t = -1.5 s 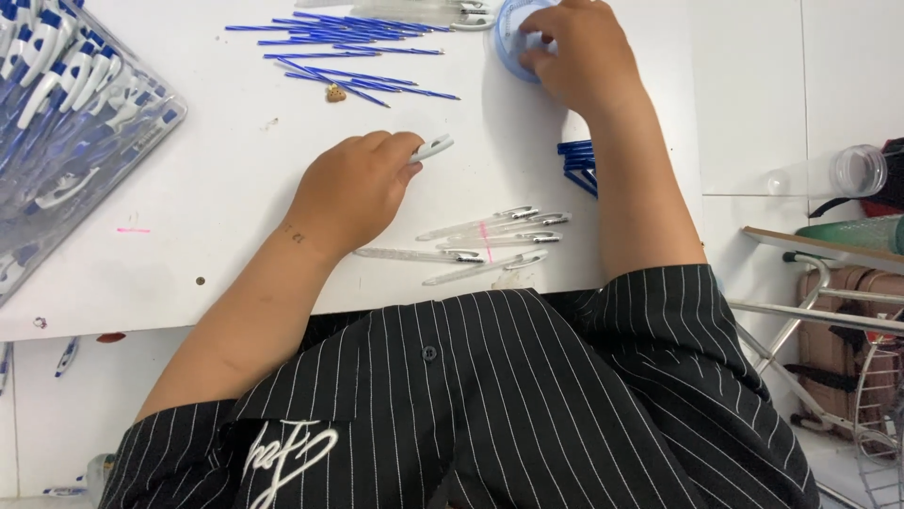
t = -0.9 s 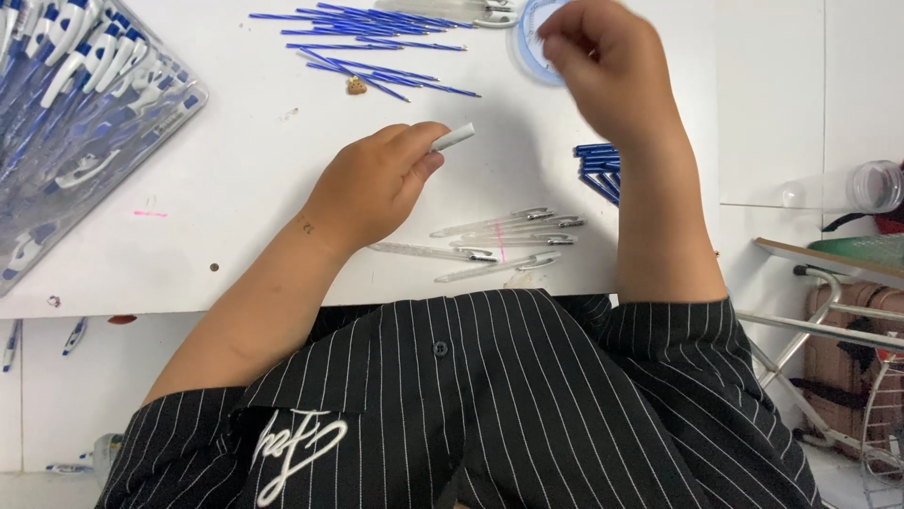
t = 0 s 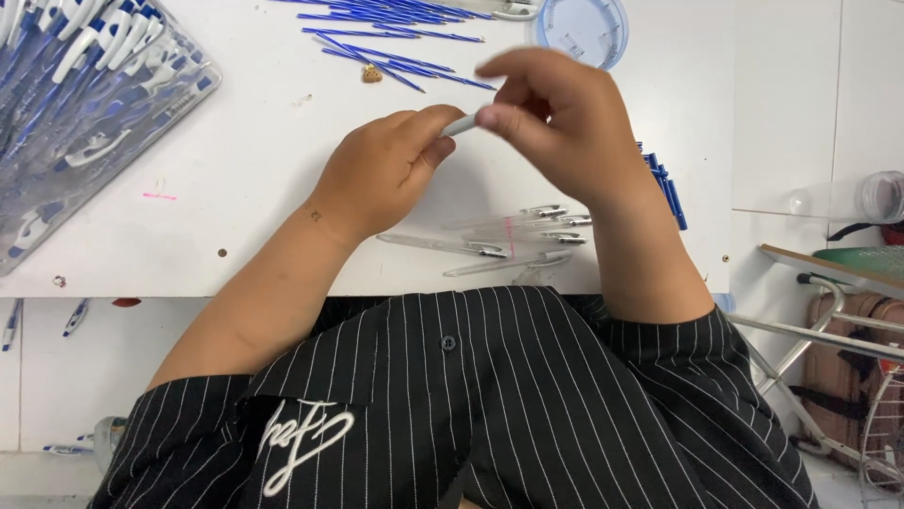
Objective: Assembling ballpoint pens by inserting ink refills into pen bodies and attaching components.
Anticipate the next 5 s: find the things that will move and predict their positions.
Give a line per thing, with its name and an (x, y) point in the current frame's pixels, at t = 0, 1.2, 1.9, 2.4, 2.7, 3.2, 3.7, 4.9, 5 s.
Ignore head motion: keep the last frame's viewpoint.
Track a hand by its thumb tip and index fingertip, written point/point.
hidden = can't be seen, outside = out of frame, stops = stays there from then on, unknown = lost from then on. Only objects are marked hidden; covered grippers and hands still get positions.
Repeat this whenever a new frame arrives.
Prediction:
clear pen body with white clip: (446, 131) (431, 119) (431, 119) (432, 123) (433, 120) (442, 128) (442, 133) (436, 138) (434, 137)
thin blue ink refill: hidden (530, 40) (535, 43) (510, 52) hidden hidden hidden hidden hidden
short blue pen plunger: hidden hidden hidden hidden hidden (592, 134) (575, 84) (498, 104) (495, 102)
left hand: (445, 141)/(456, 133) (435, 131)/(442, 127) (435, 132)/(442, 124) (438, 135)/(442, 131) (436, 133)/(441, 127) (438, 139)/(443, 133) (444, 143)/(447, 137) (441, 151)/(435, 149) (438, 150)/(434, 148)
right hand: (477, 112)/(482, 76) (514, 57)/(505, 54) (510, 67)/(505, 64) (490, 82)/(485, 80) (582, 124)/(575, 104) (611, 132)/(602, 134) (585, 74)/(578, 72) (519, 92)/(500, 105) (517, 87)/(499, 106)

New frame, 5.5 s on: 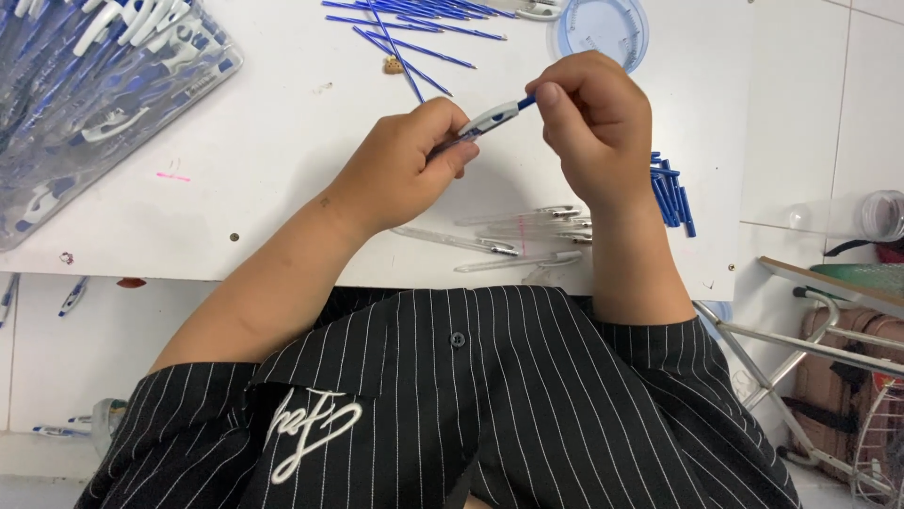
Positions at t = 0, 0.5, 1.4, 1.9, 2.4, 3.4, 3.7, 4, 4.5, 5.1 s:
clear pen body with white clip: (465, 134) (459, 134) (465, 134) (1, 15) hidden hidden hidden hidden hidden hidden
clear pen body with white clip: (517, 216) (517, 216) (517, 216) (517, 216) (517, 216) (537, 178) (541, 122) (543, 106) (530, 104) (483, 58)
small metal spring: hidden hidden hidden hidden hidden hidden hidden (620, 59) (582, 60) hidden
left hand: (466, 149)/(461, 152) (460, 148)/(444, 145) (466, 149)/(453, 153) (27, 8)/outside (325, 78)/(344, 60) (500, 183)/(495, 176) (508, 143)/(509, 144) (508, 131)/(513, 138) (499, 125)/(503, 130) (463, 80)/(467, 86)
right hand: (547, 87)/(536, 101) (522, 94)/(523, 124) (527, 98)/(506, 99) (717, 54)/(704, 43) (543, 207)/(538, 197) unknown

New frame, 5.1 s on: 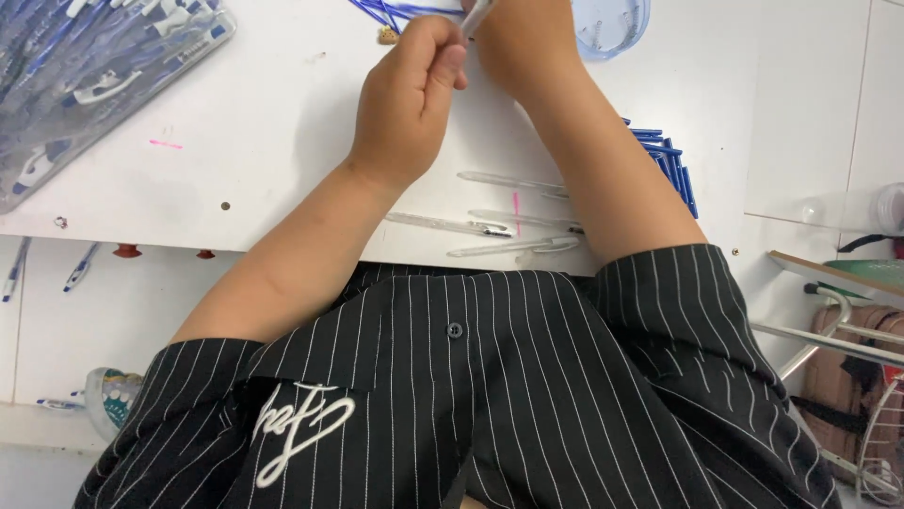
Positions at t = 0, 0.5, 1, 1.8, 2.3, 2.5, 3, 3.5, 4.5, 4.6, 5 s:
clear pen body with white clip: (470, 23) (498, 56) (520, 63) (534, 82) (534, 88) (532, 88) (526, 78) (521, 79) (517, 94) (517, 92) (530, 85)
thin blue ink refill: hidden (597, 25) (590, 9) (511, 90) (510, 95) (509, 93) (505, 85) (502, 84) (502, 96) (503, 94) (512, 88)
short blue pen plunger: (601, 112) (601, 112) (601, 112) (576, 101) (612, 31) (645, 47) (600, 43) (622, 39) (616, 44) stops
left hand: (452, 48)/(458, 56) (475, 80)/(481, 86) (487, 90)/(488, 100) (493, 105)/(490, 103) (498, 111)/(497, 109) (497, 109)/(494, 107) (492, 100)/(491, 101) (490, 96)/(490, 97) (488, 107)/(483, 107) (489, 108)/(486, 108) (496, 104)/(494, 105)
right hand: (487, 19)/(494, 18) outside/(611, 10) outside/(629, 2) (588, 104)/(574, 104) (642, 3)/(643, 23) outside/(656, 5) (613, 54)/(605, 48) (621, 35)/(613, 31) (595, 60)/(569, 39) (597, 56)/(596, 66) (607, 49)/(599, 43)

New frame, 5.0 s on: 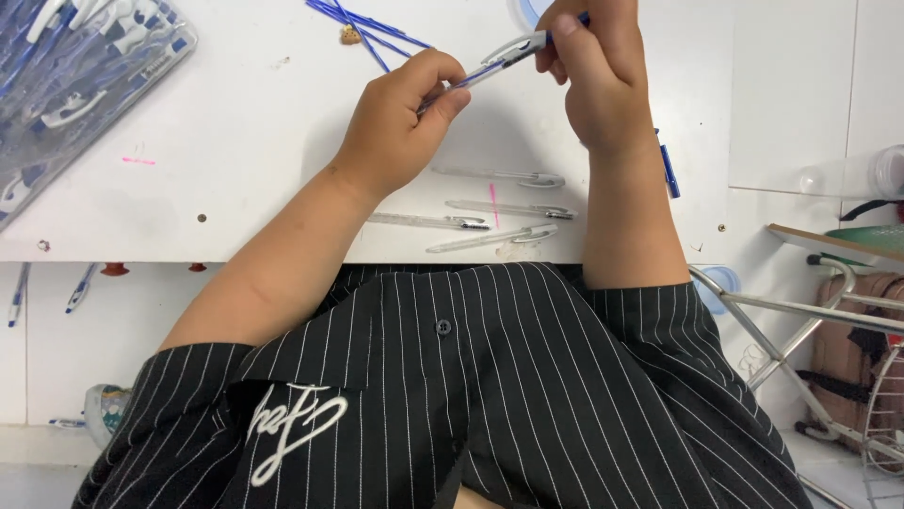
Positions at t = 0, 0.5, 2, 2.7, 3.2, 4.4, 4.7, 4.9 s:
clear pen body with white clip: (483, 72) (474, 70) (481, 106) (471, 115) (470, 118) (477, 118) stops
short blue pen plunger: (568, 27) (552, 20) (537, 43) (531, 45) (543, 37) (537, 54) (540, 47) (546, 41)
left hand: (461, 95)/(458, 96) (452, 96)/(450, 97) (466, 117)/(492, 125) (461, 92)/(492, 129) (467, 99)/(480, 137) (476, 108)/(499, 137) stops
right hand: (565, 30)/(556, 24) outside/(554, 12) (555, 18)/(534, 35) (546, 9)/(538, 52) outside/(562, 29) (549, 17)/(555, 45) (560, 5)/(567, 40) (581, 5)/(561, 10)

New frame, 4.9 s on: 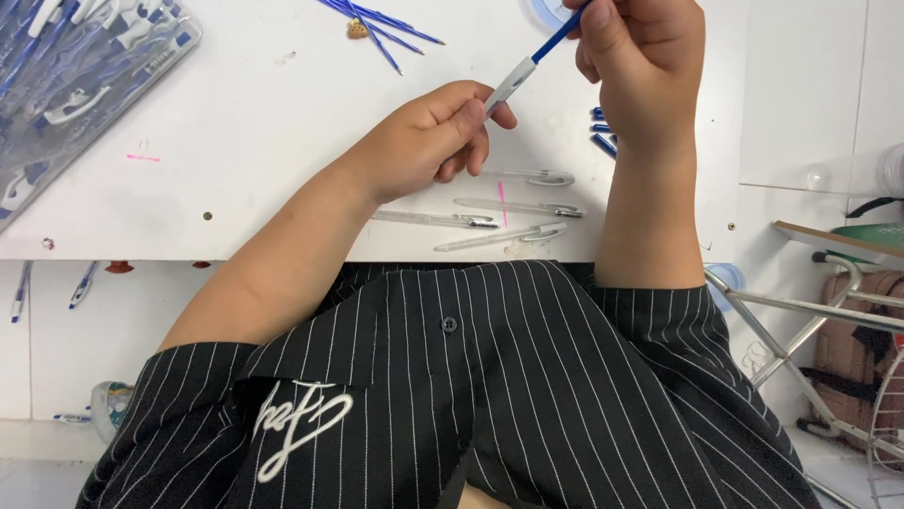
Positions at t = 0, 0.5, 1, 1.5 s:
clear pen body with white clip: (486, 109) (486, 106) (484, 98) (480, 91)
short blue pen plunger: (558, 35) (546, 33) (533, 31) hidden
left hand: (482, 103)/(510, 127) (476, 105)/(512, 117) (478, 104)/(506, 112) (476, 103)/(494, 113)
right hand: outside/(573, 3) (517, 30)/(537, 60) (538, 11)/(537, 18) (525, 9)/(528, 38)

